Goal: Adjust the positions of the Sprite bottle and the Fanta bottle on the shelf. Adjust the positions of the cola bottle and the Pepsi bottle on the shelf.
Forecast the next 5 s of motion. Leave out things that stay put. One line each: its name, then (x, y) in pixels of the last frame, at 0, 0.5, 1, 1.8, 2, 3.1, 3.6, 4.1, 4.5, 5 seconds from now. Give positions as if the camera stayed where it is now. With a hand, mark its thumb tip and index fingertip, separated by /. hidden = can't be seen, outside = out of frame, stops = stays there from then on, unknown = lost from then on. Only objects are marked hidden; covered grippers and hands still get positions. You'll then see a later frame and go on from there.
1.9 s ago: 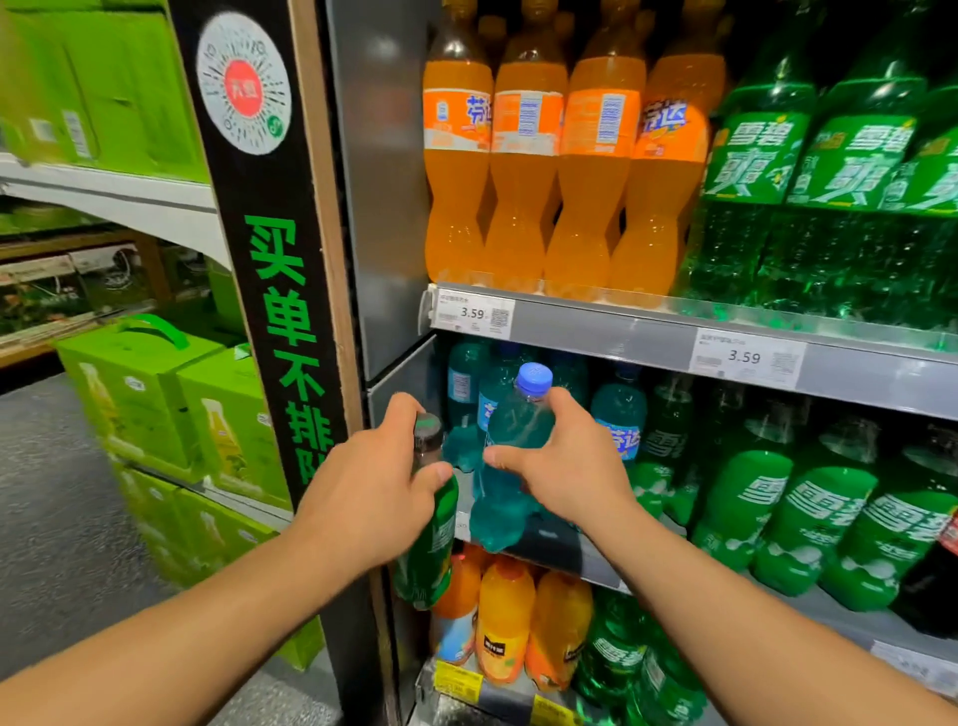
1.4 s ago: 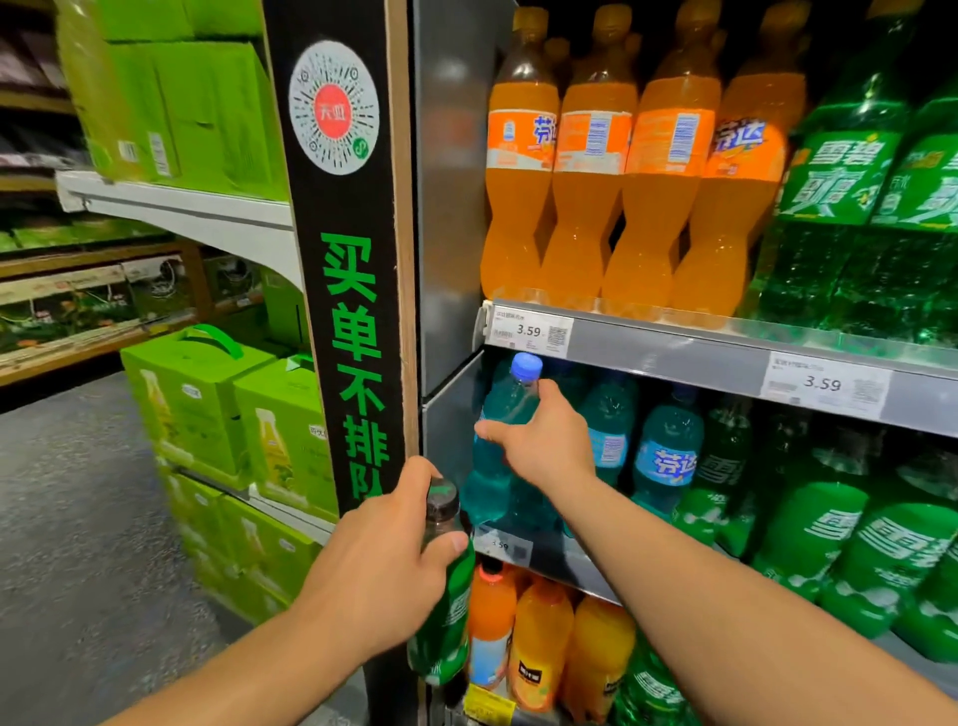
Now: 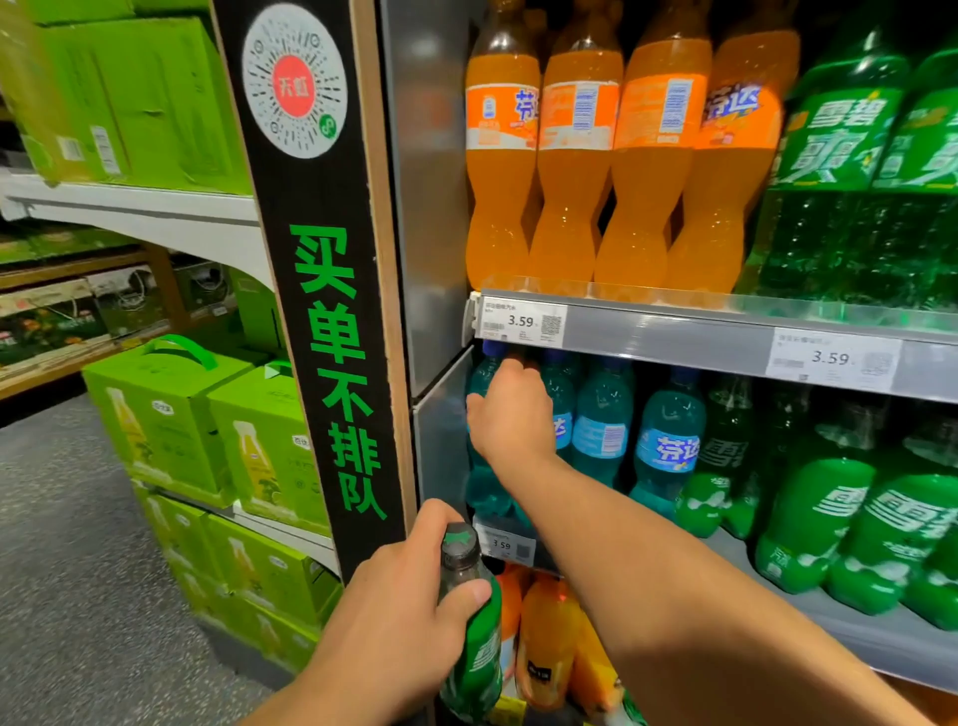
green Sprite bottle: (470, 629) (603, 604) (814, 536) (827, 498) (824, 501) (800, 500) (788, 500) (821, 512) stops
left hand: (494, 572)/(462, 534) (619, 548)/(593, 501) (783, 475)/(756, 436) (800, 452)/(758, 422) (807, 434)/(747, 444) (802, 430)/(737, 454) (793, 440)/(730, 444) (776, 508)/(757, 509) outside outside
right hand: (476, 392)/(503, 375) (620, 485)/(597, 482) outside outside outside outside outside outside outside outside

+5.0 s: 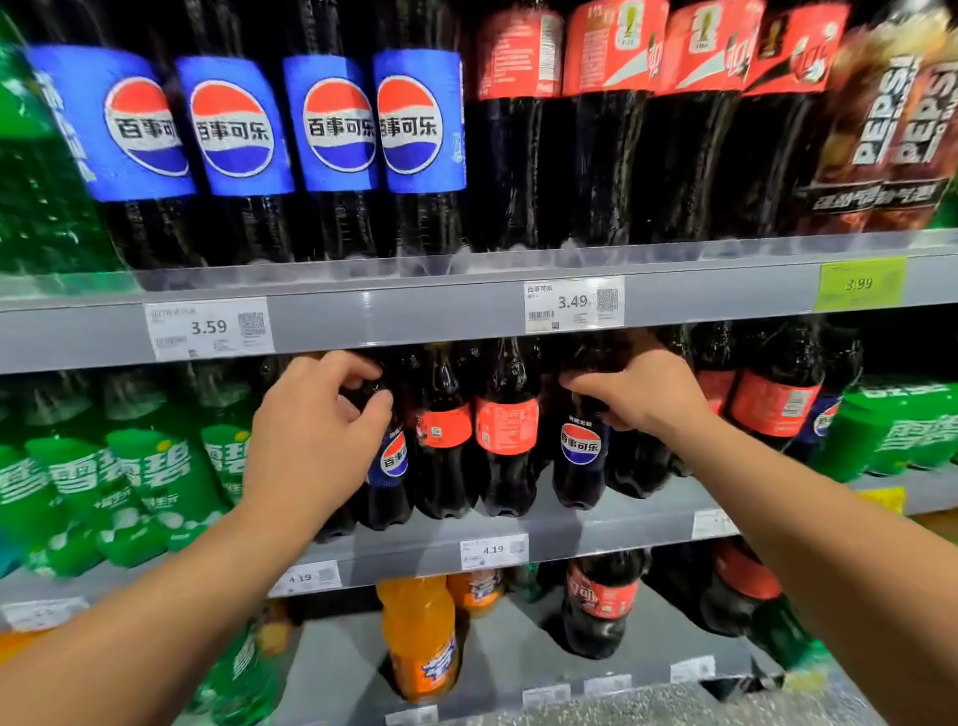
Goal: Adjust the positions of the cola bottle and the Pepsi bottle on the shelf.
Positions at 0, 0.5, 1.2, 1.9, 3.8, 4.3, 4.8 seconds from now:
small red-label cola bottle: (335, 518) (335, 518) (312, 452) (297, 467) hidden hidden (320, 453)
small black-label Pepsi bottle: (582, 431) (581, 432) (580, 435) (579, 440) (657, 532) (773, 613) (795, 575)
left hand: (384, 392)/(379, 379) (375, 409)/(351, 404) (325, 393)/(268, 436) (308, 440)/(259, 419) unknown
right hand: (563, 377)/(601, 378) (565, 382)/(613, 384) (567, 389)/(612, 411) (560, 396)/(618, 413) (629, 501)/(658, 441) (753, 574)/(790, 509) (775, 528)/(814, 503)

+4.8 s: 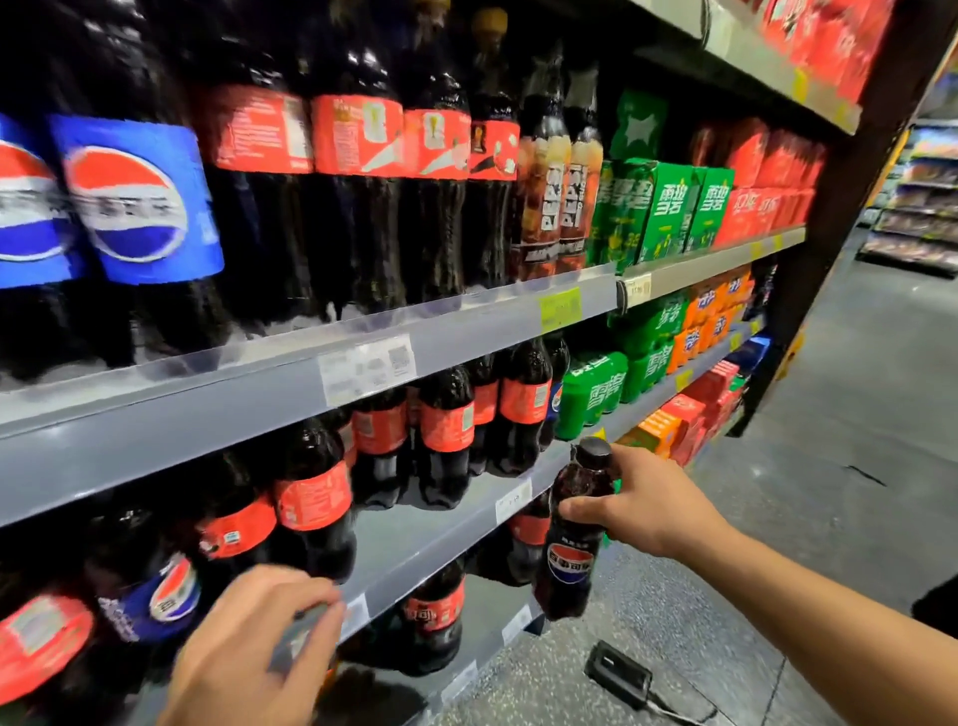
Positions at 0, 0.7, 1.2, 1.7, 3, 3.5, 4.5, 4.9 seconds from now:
small black-label Pepsi bottle: (573, 531) (618, 422) (602, 405) (555, 395) (526, 403) stops
small blue-label Pepsi bottle: (150, 591) (150, 591) (150, 591) (150, 591) (150, 591) (150, 591) (159, 586) (186, 587)
small yellow-capped cola bottle: (522, 404) (542, 403) (555, 398) (560, 428) (465, 450) (424, 452) (410, 452) (410, 452)
left hand: (344, 593)/(341, 587) (566, 378)/(533, 385) (579, 403)/(554, 374) (588, 452)/(564, 392) (504, 466)/(480, 391) (452, 441)/(421, 422) (179, 499)/(104, 561) (222, 529)/(147, 531)
right hand: (556, 505)/(571, 473) (618, 404)/(617, 385) (601, 386)/(603, 370) (555, 377)/(561, 360) (487, 475)/(465, 409) (438, 454)/(435, 428) (438, 461)/(463, 463) (463, 461)/(487, 464)

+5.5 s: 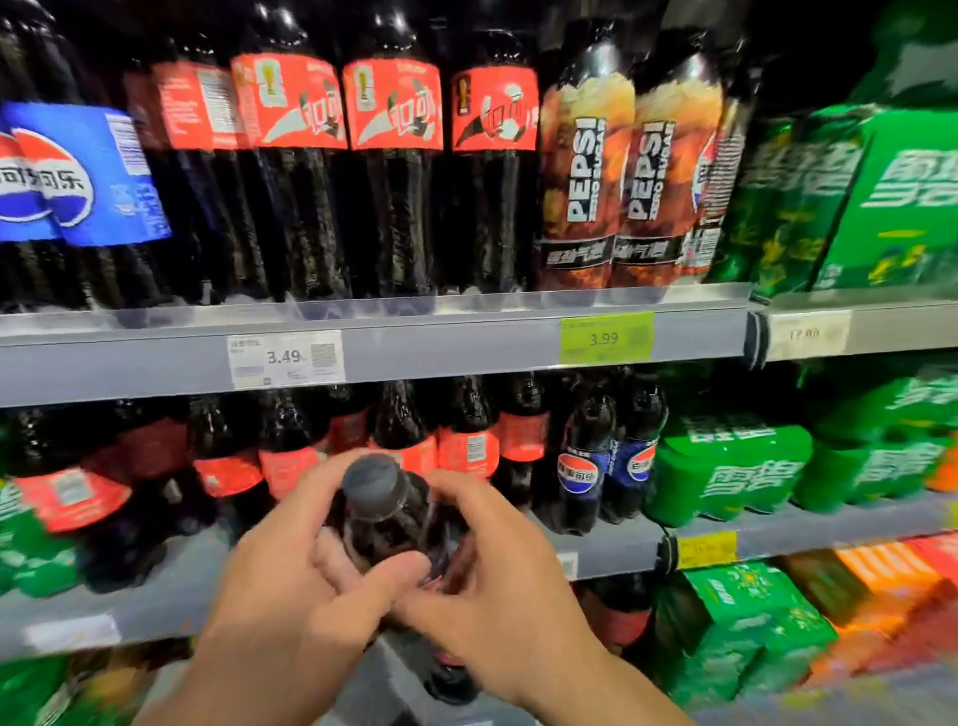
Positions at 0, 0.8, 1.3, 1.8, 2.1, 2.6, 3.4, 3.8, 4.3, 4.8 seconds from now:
small red-label cola bottle: (78, 501) (78, 501) (78, 501) (78, 501) (78, 501) (78, 501) (90, 485) (107, 486) (162, 481) (168, 482)
small blue-label Pepsi bottle: (397, 531) (543, 472) (531, 469) (521, 463) (523, 465) (534, 468) (533, 476) stops
left hand: (424, 577)/(395, 466) (500, 405)/(458, 419) (471, 393)/(448, 393) (470, 384)/(438, 369) (471, 389)/(441, 374) (470, 448)/(459, 405) (131, 479)/(48, 493) (137, 480)/(79, 484) (186, 484)/(140, 480) (155, 653)/(151, 632)
right hand: (385, 592)/(406, 479) (519, 454)/(573, 415) (507, 441)/(553, 420) (498, 441)/(548, 430) (501, 453)/(543, 444) (508, 461)/(569, 413) (459, 555)/(500, 534) (425, 571)/(465, 542) (430, 613)/(459, 579) (378, 679)/(385, 680)

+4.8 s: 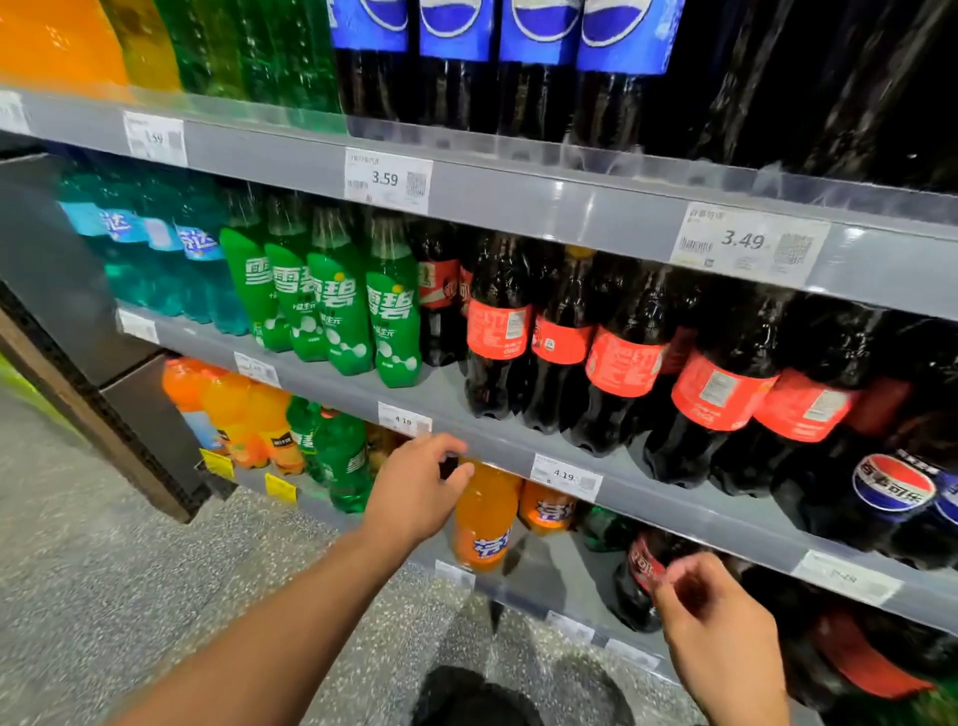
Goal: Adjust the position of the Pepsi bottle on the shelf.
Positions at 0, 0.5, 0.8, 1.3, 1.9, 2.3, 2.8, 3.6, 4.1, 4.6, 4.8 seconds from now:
tall blue-label Pepsi bottle: (370, 30) (370, 30) (370, 30) (370, 30) (370, 30) (370, 30) (370, 30) (370, 30) (348, 26) (363, 9) outside
left hand: (469, 465)/(465, 448) (361, 434)/(359, 437) (208, 474)/(208, 477) (209, 503)/(216, 516) (102, 362)/(99, 351) outside unknown
right hand: (650, 585)/(663, 591) (463, 489)/(464, 495) (322, 497)/(333, 503) (309, 478)/(315, 484) (226, 368)/(246, 359) outside unknown

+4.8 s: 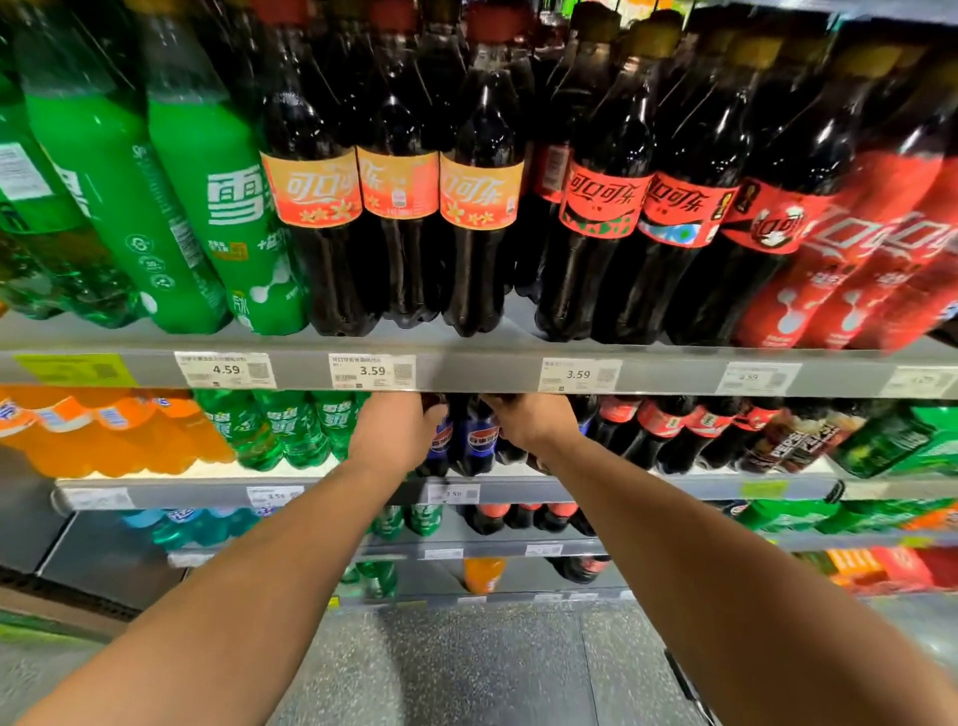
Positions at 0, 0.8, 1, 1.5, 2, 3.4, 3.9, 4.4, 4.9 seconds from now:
tall red-label cola bottle: (614, 418) (614, 418) (614, 418) (614, 418) (615, 419) (605, 421) (613, 427) (624, 428) (603, 435)
left hand: (443, 407)/(419, 396) (486, 416)/(481, 398) (481, 415)/(476, 396) (490, 422)/(483, 401) (533, 453)/(555, 389) (574, 429)/(577, 383) (566, 434)/(573, 388) (576, 440)/(581, 390) (586, 438)/(582, 386)
right hand: (477, 382)/(493, 376) (526, 404)/(526, 407) (526, 391)/(529, 390) (517, 393)/(530, 384) (625, 415)/(632, 412) (637, 390)/(634, 382) (645, 397)/(643, 388) (653, 401)/(646, 399) (639, 398)/(635, 390)

